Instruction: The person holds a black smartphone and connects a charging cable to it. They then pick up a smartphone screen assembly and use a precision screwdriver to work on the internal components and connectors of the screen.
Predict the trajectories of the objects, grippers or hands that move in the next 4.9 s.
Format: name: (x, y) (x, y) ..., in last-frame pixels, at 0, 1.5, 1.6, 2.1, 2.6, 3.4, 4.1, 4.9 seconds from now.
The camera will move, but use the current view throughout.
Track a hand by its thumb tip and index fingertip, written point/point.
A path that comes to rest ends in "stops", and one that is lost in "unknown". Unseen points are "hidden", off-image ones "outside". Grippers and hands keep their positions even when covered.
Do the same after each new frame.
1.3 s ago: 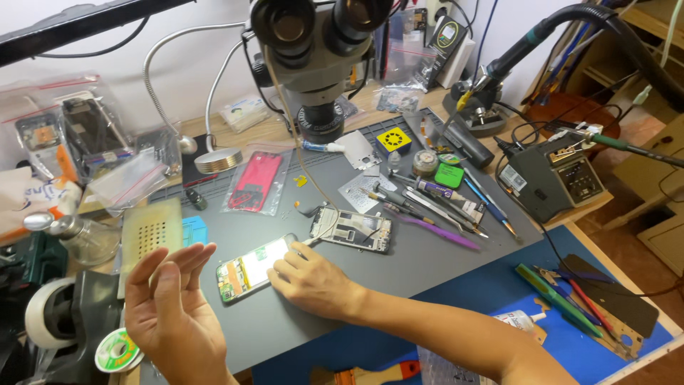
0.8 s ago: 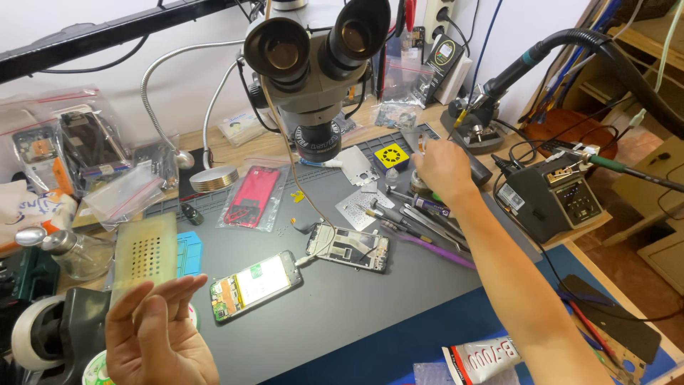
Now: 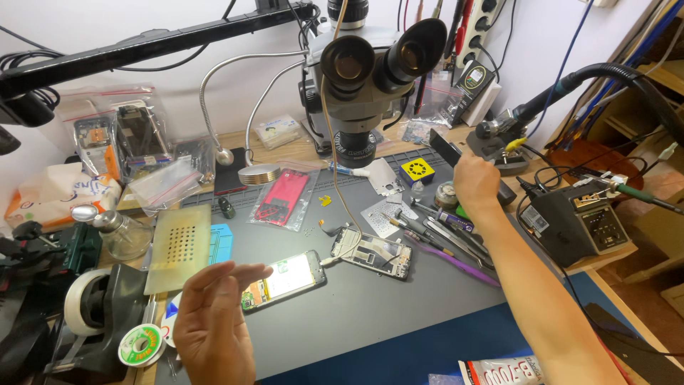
phone screen assembly with copper back: (447, 151) (311, 327) (313, 328) (311, 326) (310, 319) (310, 318) (305, 319) (256, 211)
left hand: (226, 281)/(234, 267) (282, 291)/(298, 278) (282, 292)/(299, 279) (280, 294)/(292, 276) (281, 295)/(286, 281) (281, 301)/(287, 290) (278, 293)/(286, 282) (271, 221)/(260, 192)
right hand: (470, 168)/(469, 165) (318, 287)/(308, 268) (320, 286)/(309, 269) (321, 288)/(310, 270) (324, 286)/(313, 267) (332, 285)/(324, 274) (326, 296)/(313, 286) (242, 229)/(260, 212)

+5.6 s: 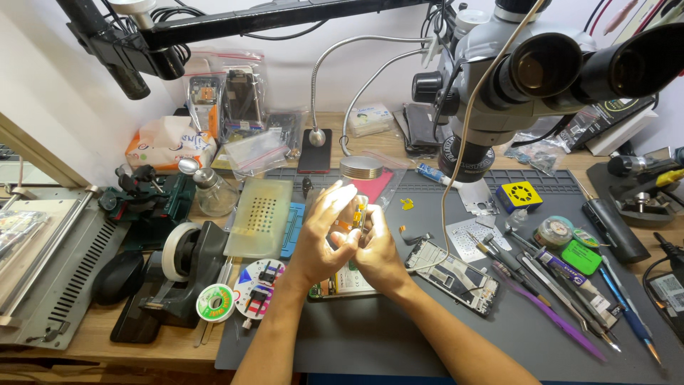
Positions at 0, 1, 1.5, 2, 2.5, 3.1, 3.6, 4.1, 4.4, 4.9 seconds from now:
phone screen assembly with copper back: (351, 218) (349, 219) (349, 218) (350, 217) (339, 220) (334, 219) (331, 217) (326, 214) stops
left hand: (359, 232)/(354, 190) (357, 234)/(352, 198) (350, 230)/(351, 199) (346, 228)/(349, 197) (322, 212)/(328, 198) (319, 207)/(328, 190) (317, 207)/(322, 189) (309, 206)/(316, 190) stops
right hand: (329, 234)/(345, 212) (328, 237)/(341, 214) (331, 234)/(339, 212) (336, 231)/(341, 212) (329, 240)/(337, 216) (328, 243)/(330, 217) (332, 239)/(329, 216) (346, 228)/(348, 218) (348, 221)/(348, 220) (358, 215)/(353, 219)

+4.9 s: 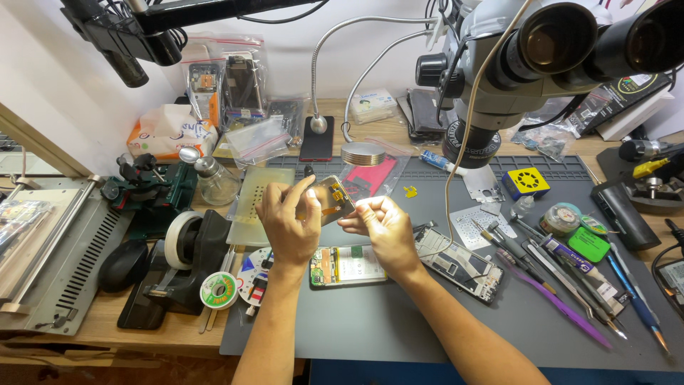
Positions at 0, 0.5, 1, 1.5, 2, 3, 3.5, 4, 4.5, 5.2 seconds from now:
phone screen assembly with copper back: (326, 202) (319, 198) (312, 194) (330, 215) (373, 282) (377, 322) (384, 328) stops
small clear dropper bottle: (523, 205) (523, 205) (523, 205) (523, 205) (523, 205) (523, 205) (528, 201) (435, 284) (434, 285) (428, 295)
left hand: (310, 194)/(313, 178) (300, 190)/(305, 176) (294, 188)/(298, 177) (306, 204)/(309, 198) (342, 259)/(347, 257) (361, 285)/(373, 274) (372, 289)/(386, 282) (377, 292)/(392, 272) (373, 294)/(389, 282) (373, 289)/(363, 306)
right hand: (360, 203)/(355, 208) (375, 195)/(365, 200) (377, 190)/(370, 228) (350, 217)/(349, 194) (393, 284)/(392, 258) (478, 275)/(472, 261) (515, 203)/(536, 200) (436, 297)/(431, 271) (431, 301)/(433, 272) (428, 311)/(425, 282)

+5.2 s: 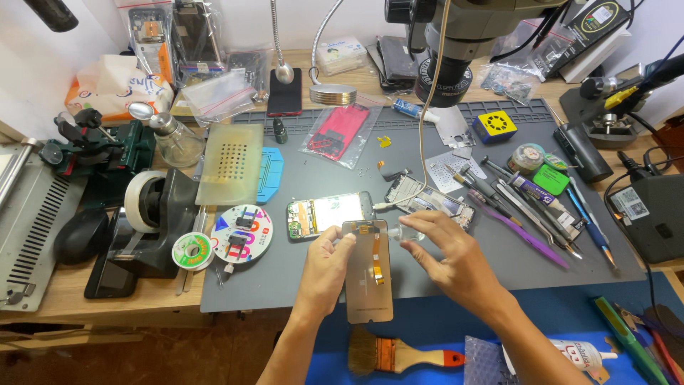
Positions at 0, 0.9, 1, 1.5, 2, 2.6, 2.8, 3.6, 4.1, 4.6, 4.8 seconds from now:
small clear dropper bottle: (405, 233) (391, 234) (390, 234) (391, 232) (409, 226) (407, 225) (407, 225) (393, 233) (392, 233) (507, 154) (540, 129)
left hand: (352, 234)/(342, 251) (351, 235)/(363, 226) (351, 235)/(363, 224) (351, 234)/(364, 222) (351, 231)/(364, 219) (353, 235)/(372, 223) (353, 234)/(372, 223) (353, 234)/(371, 224) (351, 234)/(370, 223) (353, 239)/(361, 224) (349, 239)/(355, 223)
right hand: (405, 248)/(402, 221) (392, 240)/(386, 226) (392, 240)/(385, 225) (395, 238)/(387, 222) (410, 234)/(405, 218) (408, 233)/(403, 213) (409, 234)/(403, 214) (392, 245)/(387, 222) (393, 241)/(389, 222) (503, 161)/(514, 147) (533, 132)/(546, 124)

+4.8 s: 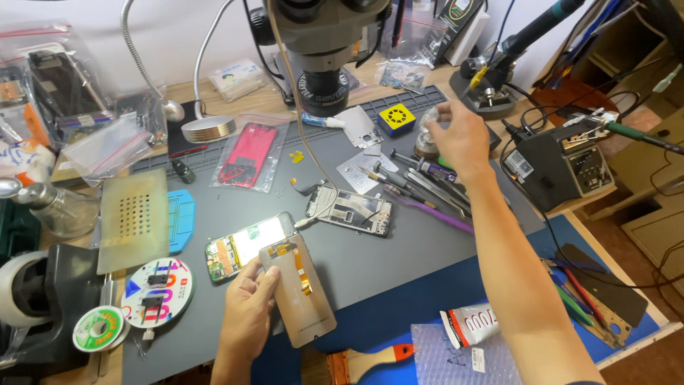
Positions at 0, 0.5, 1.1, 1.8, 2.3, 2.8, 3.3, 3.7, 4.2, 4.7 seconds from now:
phone screen assembly with copper back: (298, 290) (296, 291) (295, 288) (294, 288) (297, 290) (303, 281) (294, 274) (303, 272) (307, 272) (310, 272)
left hand: (275, 267)/(282, 248) (272, 268)/(280, 249) (271, 267)/(277, 248) (271, 268)/(275, 248) (272, 270)/(279, 251) (273, 273)/(274, 253) (259, 275)/(259, 247) (258, 274)/(251, 269) (262, 269)/(256, 271) (271, 273)/(253, 264)
right hand: (426, 121)/(436, 112) (422, 121)/(432, 112) (471, 171)/(461, 166) (500, 199)/(474, 197) (466, 192)/(464, 190) (362, 204)/(358, 195) (323, 273)/(312, 274) (333, 268)/(318, 265) stops

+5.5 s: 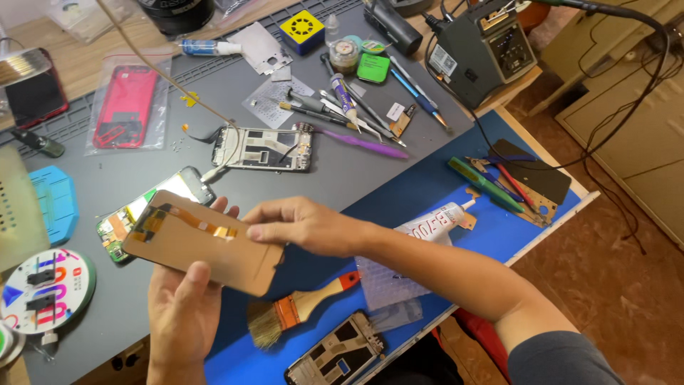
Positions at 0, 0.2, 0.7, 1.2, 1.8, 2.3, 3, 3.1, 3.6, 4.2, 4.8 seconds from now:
phone screen assembly with copper back: (203, 243) (204, 248) (256, 211) (236, 211) (224, 216) (231, 218) (234, 219) (235, 219) (236, 217) (236, 219) (231, 225)
small purple-labelled tube: (344, 95) (344, 95) (344, 95) (344, 95) (344, 95) (344, 92) (392, 65) (400, 69) stops
bubble wrap pouch: (393, 280) (393, 280) (393, 280) (397, 278) (429, 276) (429, 276) (429, 276) (429, 276) (429, 276) hidden hidden
left hand: (199, 262)/(195, 206) (215, 240)/(222, 218) (274, 203)/(274, 185) (249, 201)/(252, 181) (233, 206)/(239, 188) (235, 206)/(245, 186) (238, 206)/(247, 189) (238, 205)/(248, 187) (242, 202)/(255, 190) (234, 205)/(246, 185) (233, 212)/(244, 192)
right hand: (251, 231)/(235, 236) (259, 246)/(248, 253) (347, 193)/(338, 195) (397, 302)/(357, 245) (363, 166)/(366, 161) (341, 107)/(353, 89) (395, 85)/(393, 73) (376, 102)/(382, 93) (352, 136)/(368, 128) (316, 147)/(332, 154) (304, 211)/(301, 208)

